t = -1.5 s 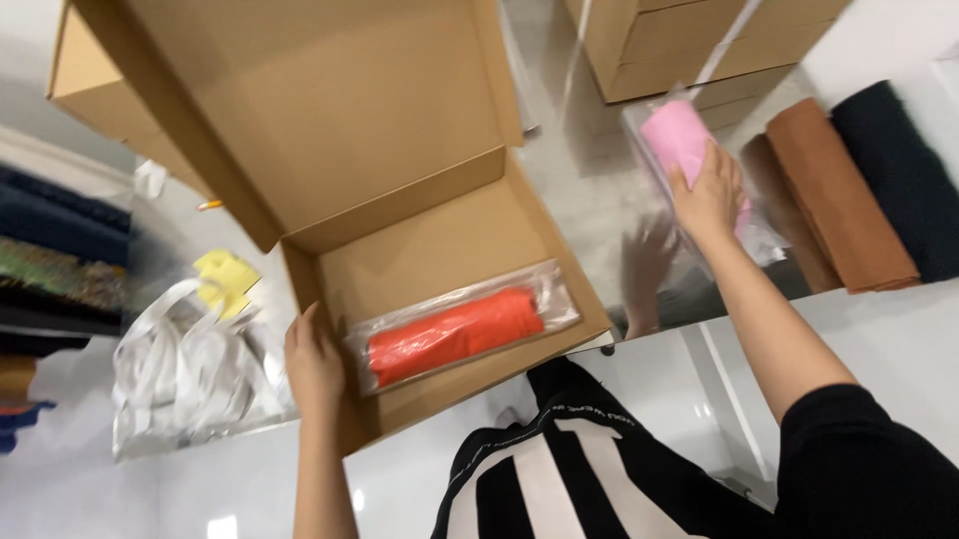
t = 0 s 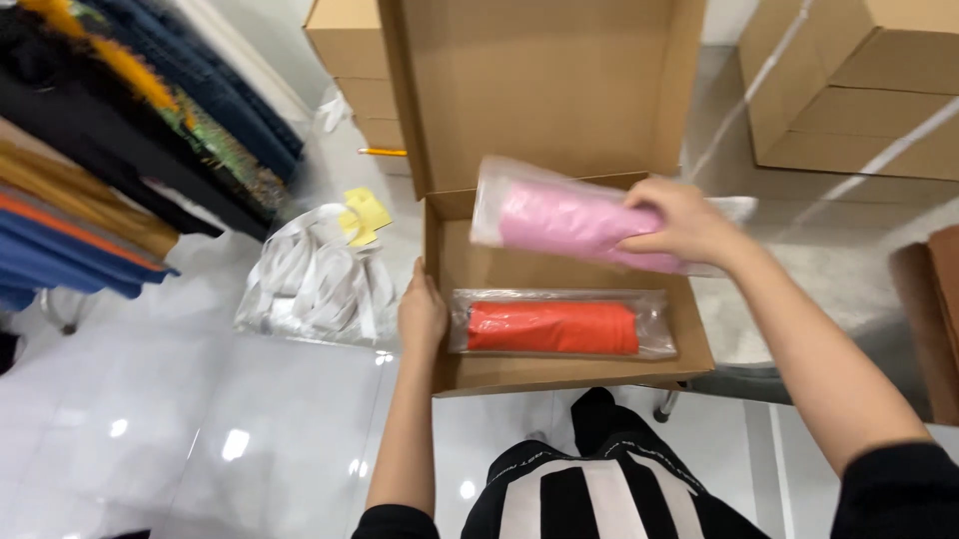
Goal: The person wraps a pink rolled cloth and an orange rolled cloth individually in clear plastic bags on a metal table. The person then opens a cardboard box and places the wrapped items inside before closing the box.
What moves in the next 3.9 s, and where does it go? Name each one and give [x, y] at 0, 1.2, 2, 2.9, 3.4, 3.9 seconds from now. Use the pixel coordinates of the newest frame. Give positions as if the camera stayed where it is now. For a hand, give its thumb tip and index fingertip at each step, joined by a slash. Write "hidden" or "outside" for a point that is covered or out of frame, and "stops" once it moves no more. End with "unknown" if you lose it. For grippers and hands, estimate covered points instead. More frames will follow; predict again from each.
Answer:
brown cardboard box with hinged lid: [554, 225] [559, 185] [567, 268] [551, 270] [577, 293] [618, 279]
pink rolled cloth in clear plastic bag: [587, 226] [541, 226] hidden hidden hidden hidden
left hand: [427, 281]/[420, 261] [430, 243]/[423, 229] [414, 266]/[435, 271] [456, 283]/[434, 279] [471, 312]/[450, 293] [404, 268]/[448, 249]
right hand: [623, 246]/[625, 209] [666, 128]/[672, 108] [735, 349]/[722, 334] [678, 287]/[680, 278] [720, 320]/[720, 304] [824, 269]/[788, 268]

